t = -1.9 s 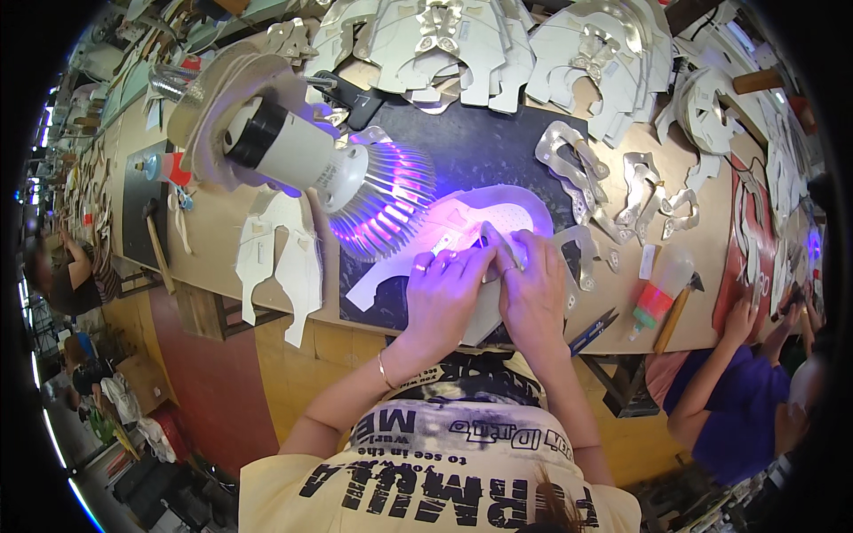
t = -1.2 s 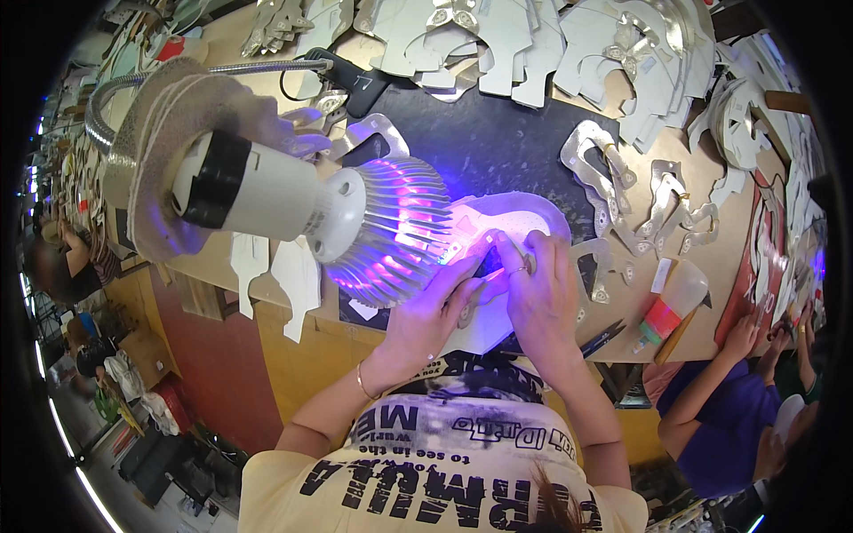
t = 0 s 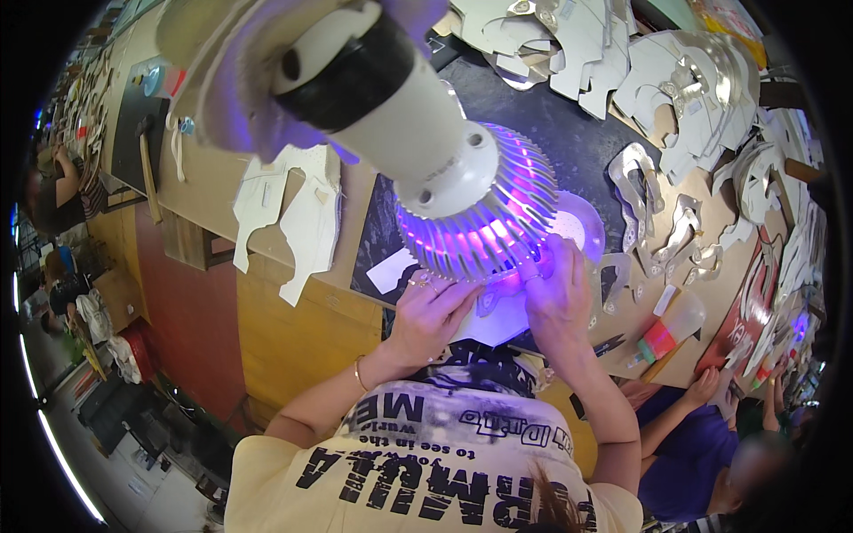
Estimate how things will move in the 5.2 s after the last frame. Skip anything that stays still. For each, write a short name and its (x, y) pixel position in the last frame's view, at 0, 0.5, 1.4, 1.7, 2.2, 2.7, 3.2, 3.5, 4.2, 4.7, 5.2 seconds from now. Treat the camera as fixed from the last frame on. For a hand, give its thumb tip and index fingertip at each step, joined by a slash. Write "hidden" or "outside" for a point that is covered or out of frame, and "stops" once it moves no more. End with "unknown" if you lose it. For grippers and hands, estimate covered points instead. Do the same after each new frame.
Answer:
white shoe upper: (513, 266) (508, 274) (502, 276) (503, 266) (510, 248) (524, 255) (524, 246) (511, 227) (534, 235) (542, 226) (551, 225)
metallic U-shaped eyelet overlay: (513, 277) (502, 286) (497, 292) hidden hidden hidden (502, 235) (492, 238) (515, 257) hidden hidden
left hand: (476, 294)/(479, 275) (476, 296)/(475, 275) (472, 300)/(463, 266) (464, 298)/(463, 261) (476, 267)/(484, 226) (575, 204)/(572, 177) (449, 234)/(441, 206) (409, 270)/(391, 242) (486, 279)/(501, 241) (480, 283)/(491, 248) (484, 284)/(492, 251)
right hand: (529, 275)/(516, 237) (523, 286)/(508, 250) (511, 295)/(493, 259) (491, 301)/(484, 260) (493, 286)/(492, 247) (548, 284)/(611, 254) (566, 207)/(584, 152) (557, 205)/(568, 170) (531, 222)/(538, 201) (501, 285)/(502, 253) (505, 236)/(515, 227)

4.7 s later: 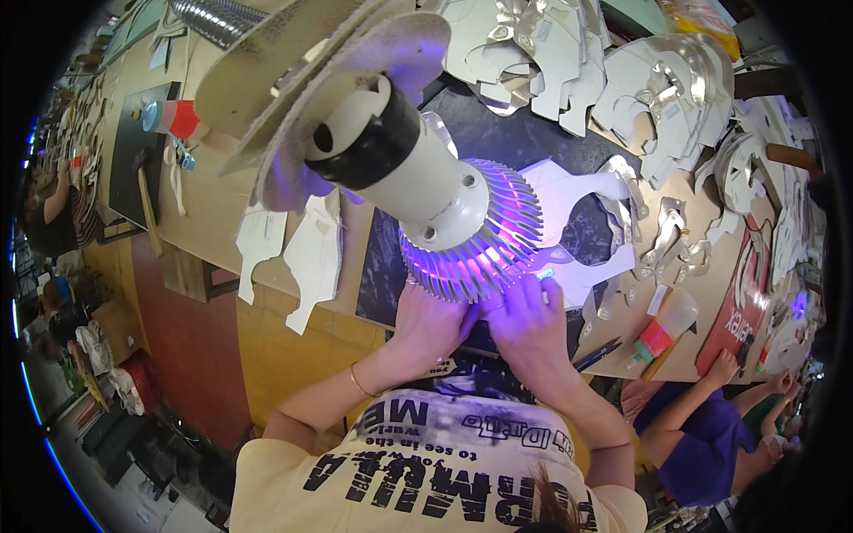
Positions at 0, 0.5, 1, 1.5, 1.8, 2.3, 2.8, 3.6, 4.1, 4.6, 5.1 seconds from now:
metallic U-shaped eyelet overlay: hidden hidden hidden (519, 271) (521, 262) (522, 258) (516, 252) (513, 265) (512, 262) stops
left hand: (478, 301)/(486, 268) (482, 302)/(487, 270) (479, 303)/(480, 271) (484, 304)/(485, 249) (482, 306)/(485, 249) (480, 298)/(485, 243) (481, 301)/(496, 251) (487, 303)/(500, 251) (486, 298)/(496, 250) (474, 299)/(501, 266) (487, 295)/(516, 252)
right hand: (499, 301)/(497, 272) (499, 255)/(508, 245) (497, 252)/(508, 243) (516, 247)/(530, 241) (516, 246)/(526, 237) (526, 240)/(551, 219) (529, 255)/(556, 218) (529, 268)/(534, 251) (531, 265)/(538, 253) (531, 252)/(539, 247) (530, 247)/(537, 242)

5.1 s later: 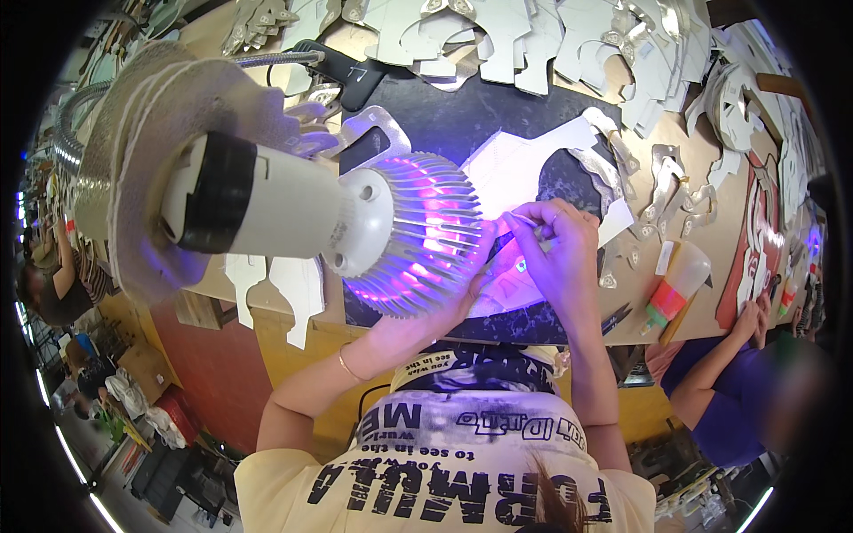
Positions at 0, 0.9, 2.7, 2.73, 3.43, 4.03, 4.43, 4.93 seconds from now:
white shoe upper: (500, 220) (504, 216) (499, 223) (500, 222) (500, 221) (498, 226) (498, 233) (433, 256)
metallic U-shaped eyelet overlay: (493, 237) (507, 221) hidden hidden (506, 222) (499, 225) (488, 239) (427, 242)
left hand: (476, 281)/(497, 233) (493, 272)/(509, 214) (502, 270)/(503, 218) (502, 271)/(502, 218) (498, 258)/(497, 214) (483, 257)/(477, 203) (407, 277)/(399, 249) (374, 185)/(379, 162)
right hand: (511, 225)/(519, 218) (531, 216)/(533, 198) (529, 243)/(520, 202) (528, 244)/(519, 203) (565, 240)/(546, 196) (547, 216)/(526, 185) (615, 217)/(630, 182) (701, 285)/(713, 279)

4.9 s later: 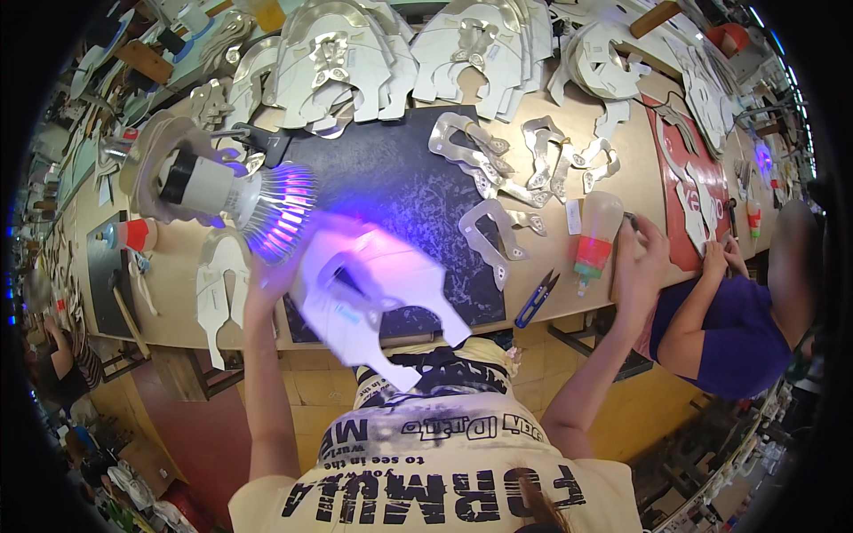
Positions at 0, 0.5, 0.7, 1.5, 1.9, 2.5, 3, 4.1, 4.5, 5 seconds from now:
white shoe upper: (363, 280) (388, 250) (389, 250) (388, 246) (388, 246) (388, 246) (424, 198) (327, 64) stops
metallic U-shaped eyelet overlay: (357, 270) (385, 247) (387, 245) (395, 244) (395, 244) (395, 244) (427, 190) (322, 57) stops
wooden-handled hammer: (626, 253) (633, 250) (671, 228) (443, 236) (423, 222) (422, 276) (660, 246) (627, 254) stops
left hand: (303, 228)/(305, 210) (374, 301)/(374, 269) (395, 324)/(385, 288) (391, 319)/(389, 285) (385, 311)/(387, 280) (365, 292)/(340, 278) (365, 209)/(363, 196) (410, 290)/(391, 251) (399, 290)/(382, 251) (378, 286)/(365, 250)
right hand: (627, 227)/(640, 218) (629, 248)/(628, 256) (660, 235)/(658, 240) (455, 259)/(456, 223) (440, 242)/(439, 211) (443, 290)/(436, 262) (653, 247)/(646, 250) (660, 243)/(667, 244) (652, 230)/(653, 229) (642, 200)/(641, 198)

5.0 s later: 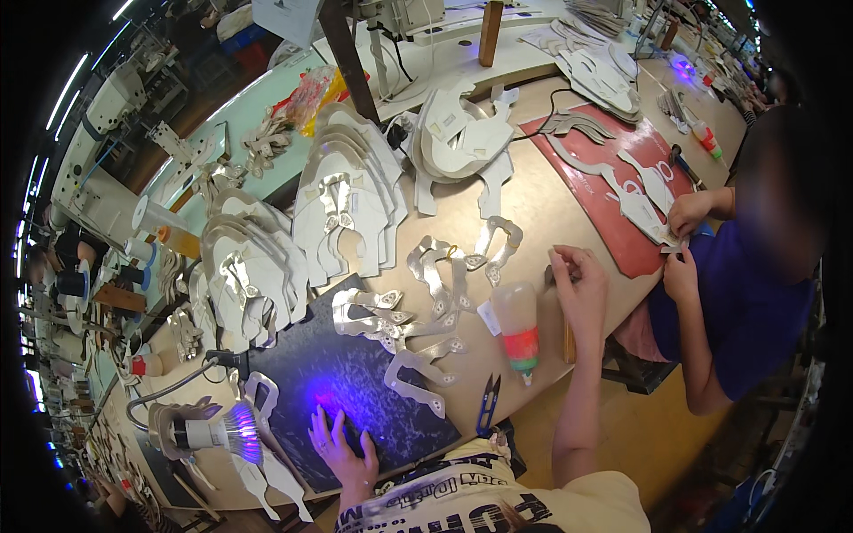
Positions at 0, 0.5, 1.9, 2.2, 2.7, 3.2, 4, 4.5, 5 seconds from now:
metallic U-shaped eyelet overlay: (435, 277) (435, 277) (435, 277) (435, 277) (435, 277) (448, 214) (571, 172) (557, 195) (489, 279)
right hand: (555, 255)/(557, 250) (469, 185)/(474, 168) (483, 168)/(488, 148) (470, 229)/(470, 218) (446, 231)/(441, 217) (458, 194)/(458, 196) (585, 164)/(581, 152) (560, 184)/(559, 169) (509, 245)/(489, 215)

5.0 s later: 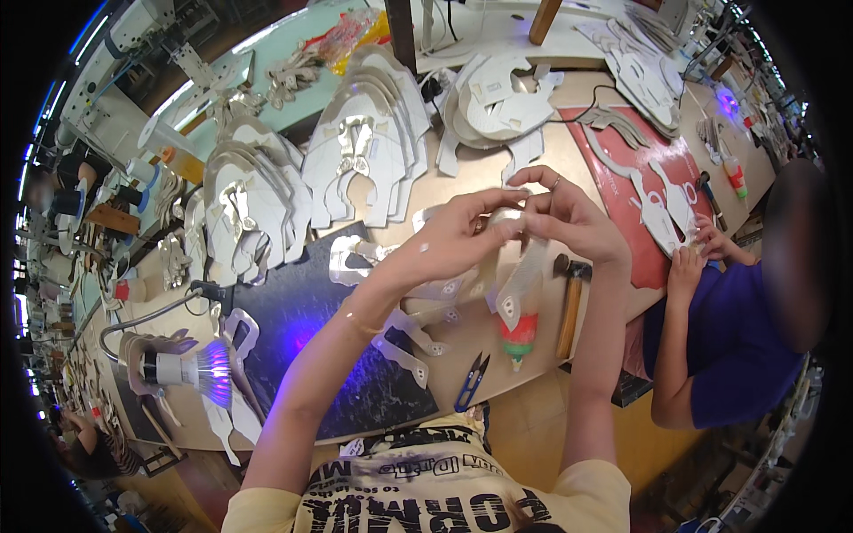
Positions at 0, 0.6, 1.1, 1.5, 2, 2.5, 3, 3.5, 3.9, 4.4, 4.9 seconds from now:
metallic U-shaped eyelet overlay: (507, 253) (423, 148) hidden hidden hidden hidden hidden hidden hidden hidden hidden
rubber-banded bundle of metallic overlays: (505, 220) (498, 215) (457, 207) (378, 159) (333, 242) (342, 228) (398, 290) (403, 368) (393, 380) (396, 363) (416, 389)
left hand: (513, 232)/(522, 203) (409, 123)/(412, 116) (468, 161)/(469, 172) (345, 101)/(364, 100) (311, 166)/(333, 162) (254, 190)/(330, 177) (328, 330)/(367, 331) (389, 414)/(387, 419) (372, 406)/(376, 406) (363, 402)/(359, 400) (391, 453)/(388, 447)
right hand: (531, 223)/(515, 189) (512, 203)/(514, 197) (485, 180)/(490, 175) (472, 250)/(469, 239) (468, 230)/(470, 229) (439, 170)/(449, 176) (486, 150)/(469, 139) (404, 338)/(411, 325) (410, 361)/(407, 348) (440, 317)/(446, 309) (448, 288)/(422, 275)

